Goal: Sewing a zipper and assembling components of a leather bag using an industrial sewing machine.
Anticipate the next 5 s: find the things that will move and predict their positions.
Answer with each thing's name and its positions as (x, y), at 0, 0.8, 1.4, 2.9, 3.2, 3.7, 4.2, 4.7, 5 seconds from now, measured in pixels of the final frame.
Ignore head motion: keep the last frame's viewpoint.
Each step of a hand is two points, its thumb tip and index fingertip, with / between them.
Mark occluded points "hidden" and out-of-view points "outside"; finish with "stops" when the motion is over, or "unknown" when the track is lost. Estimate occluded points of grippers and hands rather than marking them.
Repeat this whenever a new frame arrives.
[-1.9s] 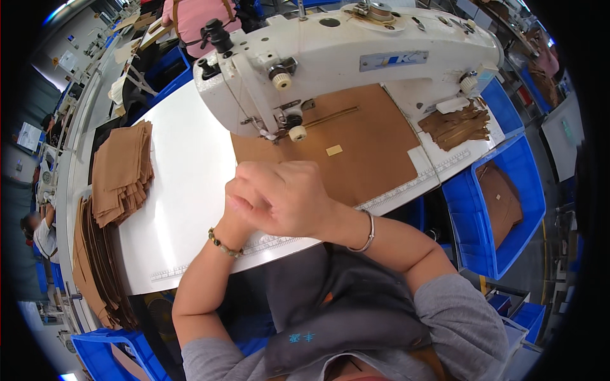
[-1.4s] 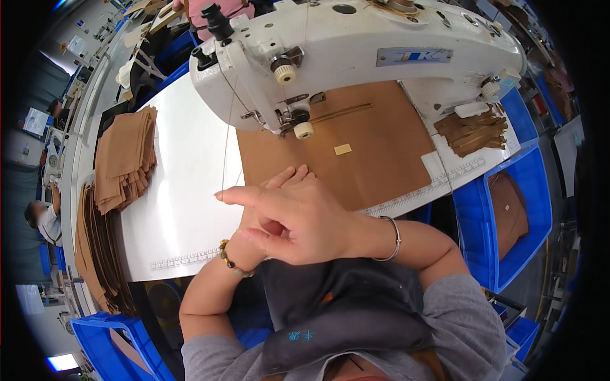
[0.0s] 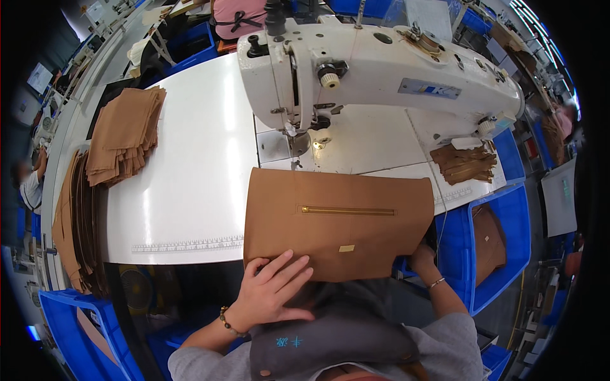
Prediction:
brown bag panel with sewn zipper: (335, 225) (329, 224) (328, 223) (500, 240) (478, 229) stops
red and black thread snips: hidden (348, 194) (316, 159) (440, 178) stops
brown zipper with gold teeth: hidden hidden hidden hidden hidden hidden hidden (462, 171) (445, 209)
left hand: (311, 308)/(308, 271) (283, 212)/(253, 180) (286, 218)/(256, 180) (210, 219)/(225, 198) (210, 218)/(225, 199) (212, 224)/(226, 207) (217, 226)/(227, 207) (263, 219)/(259, 201) (293, 187)/(286, 155)
right hand: (406, 255)/(410, 247) (351, 202)/(358, 191) (324, 163)/(331, 155) (509, 257)/(508, 261) (500, 189)/(501, 186) (460, 160)/(453, 148) (462, 161)/(454, 149) (475, 162)/(472, 151) (442, 187)/(441, 175)

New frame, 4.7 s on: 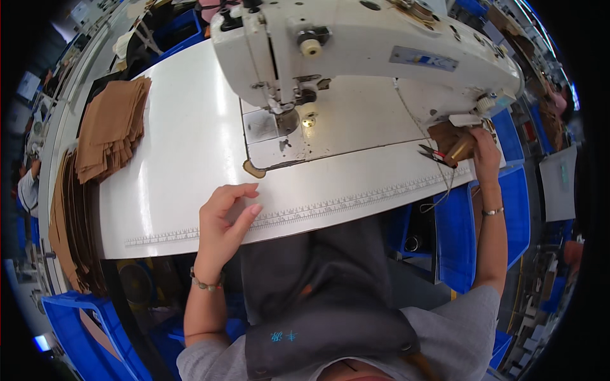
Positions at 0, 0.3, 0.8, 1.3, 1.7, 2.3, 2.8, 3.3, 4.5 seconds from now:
brown zipper with gold teeth: (460, 150) (445, 188) (341, 177) (340, 178) (287, 148) (292, 151) (292, 165) (293, 173) (296, 175)
left hand: (252, 203)/(247, 185) (283, 168)/(274, 135) (270, 138)/(266, 115) (241, 134)/(258, 111) (262, 142)/(265, 118) (260, 140)/(265, 118) (276, 121)/(271, 118) (275, 116)/(268, 119) (190, 143)/(177, 153)
right hand: (474, 141)/(471, 129) (441, 165)/(440, 153) (354, 171)/(343, 157) (348, 162)/(337, 151) (296, 156)/(293, 138) (303, 156)/(295, 122) (302, 168)/(300, 160) (298, 174)/(296, 167) (305, 173)/(305, 168)

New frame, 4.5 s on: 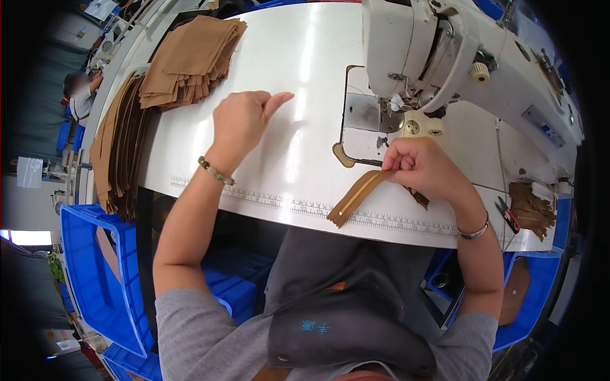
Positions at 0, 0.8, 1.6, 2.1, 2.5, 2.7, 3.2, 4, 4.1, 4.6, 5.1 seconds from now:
brown zipper with gold teeth: (379, 176) (380, 174) (376, 204) (406, 204) (408, 196) (412, 197) (418, 197) (416, 206) (418, 209) (417, 188) (413, 189)
small brown fabric rectangle: (200, 46) (203, 43) (294, 121) (365, 196) (383, 189) (386, 189) (390, 185) (394, 194) (395, 193) (398, 180) (398, 180)
left hand: (277, 101)/(260, 106) (203, 55)/(204, 58) (296, 161)/(291, 155) (332, 196)/(327, 156) (348, 173)/(361, 146) (366, 164)/(379, 134) (364, 171)/(371, 135) (369, 179)/(372, 142) (369, 184)/(375, 144) (371, 161)/(380, 123) (354, 210)/(373, 191)
right hand: (389, 178)/(391, 173) (389, 177)/(387, 173) (384, 204)/(379, 199) (405, 188)/(393, 175) (400, 162)/(395, 155) (404, 165)/(399, 157) (402, 155)/(388, 135) (403, 165)/(402, 157) (400, 166)/(400, 160) (403, 143)/(397, 133) (395, 155)/(384, 139)

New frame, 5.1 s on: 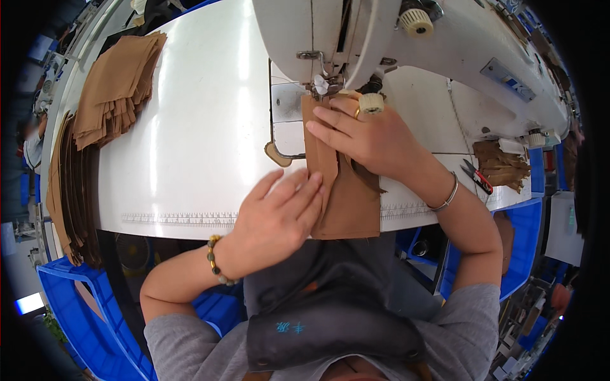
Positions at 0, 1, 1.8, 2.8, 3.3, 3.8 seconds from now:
brown zipper with gold teeth: (365, 173) (372, 233) (333, 175) (330, 168) (332, 168) (338, 175)
small brown fabric rectangle: (342, 171) (344, 167) (349, 169) (350, 172) (353, 175) (355, 179)
left hand: (305, 209)/(320, 184) (319, 181)/(318, 126) (315, 180)/(319, 118) (313, 180)/(311, 117) (320, 184)/(314, 118) (319, 190)/(318, 125)
right hand: (337, 140)/(321, 126) (354, 240)/(345, 220) (332, 172)/(327, 158) (335, 157)/(322, 127) (338, 159)/(324, 129) (343, 166)/(330, 133)

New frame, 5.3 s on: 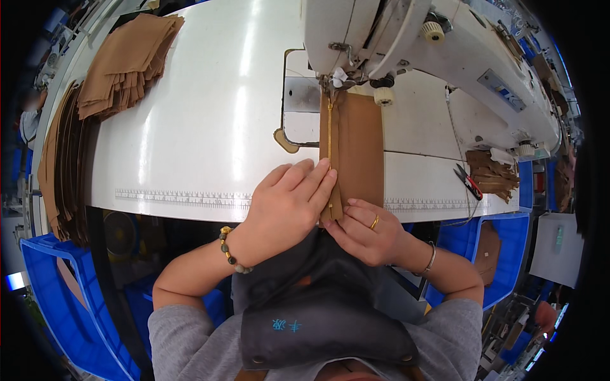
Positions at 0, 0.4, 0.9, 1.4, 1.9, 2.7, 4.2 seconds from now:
brown zipper with gold teeth: (331, 155) (331, 156) (335, 159) (336, 156) (333, 155) (328, 163) (327, 204)
small brown fabric rectangle: (356, 157) (356, 156) (357, 162) (357, 161) (356, 160) (352, 167) (378, 213)
brown bag panel with slot: hidden hidden (44, 171) (49, 160) (50, 157) (190, 180) (304, 192)
left hand: (314, 202)/(332, 171) (317, 222)/(333, 193) (294, 239)/(300, 201) (55, 158)/(53, 172) (56, 158)/(54, 165) (194, 222)/(202, 160) (309, 132)/(322, 103)
right hand: (338, 230)/(332, 224) (340, 227)/(347, 222) (331, 166)/(330, 117) (331, 166)/(331, 116) (331, 166)/(332, 116) (326, 160)/(325, 119) (332, 164)/(334, 128)

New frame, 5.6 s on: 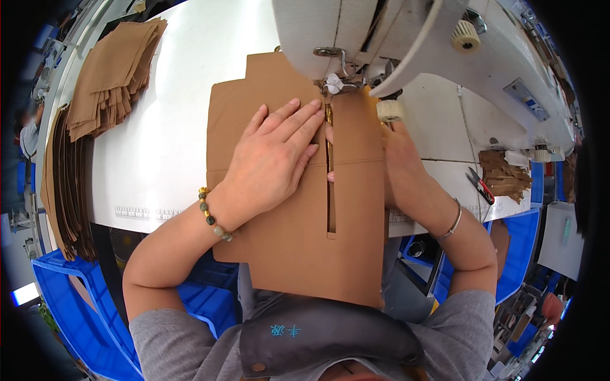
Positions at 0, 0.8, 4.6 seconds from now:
small brown fabric rectangle: (386, 214) (386, 218) (389, 185)
left hand: (308, 147)/(319, 110) (306, 134)/(320, 112) (324, 158)/(320, 111)
right hand: (334, 172)/(331, 132) (344, 170)/(329, 131) (559, 154)/(555, 148)

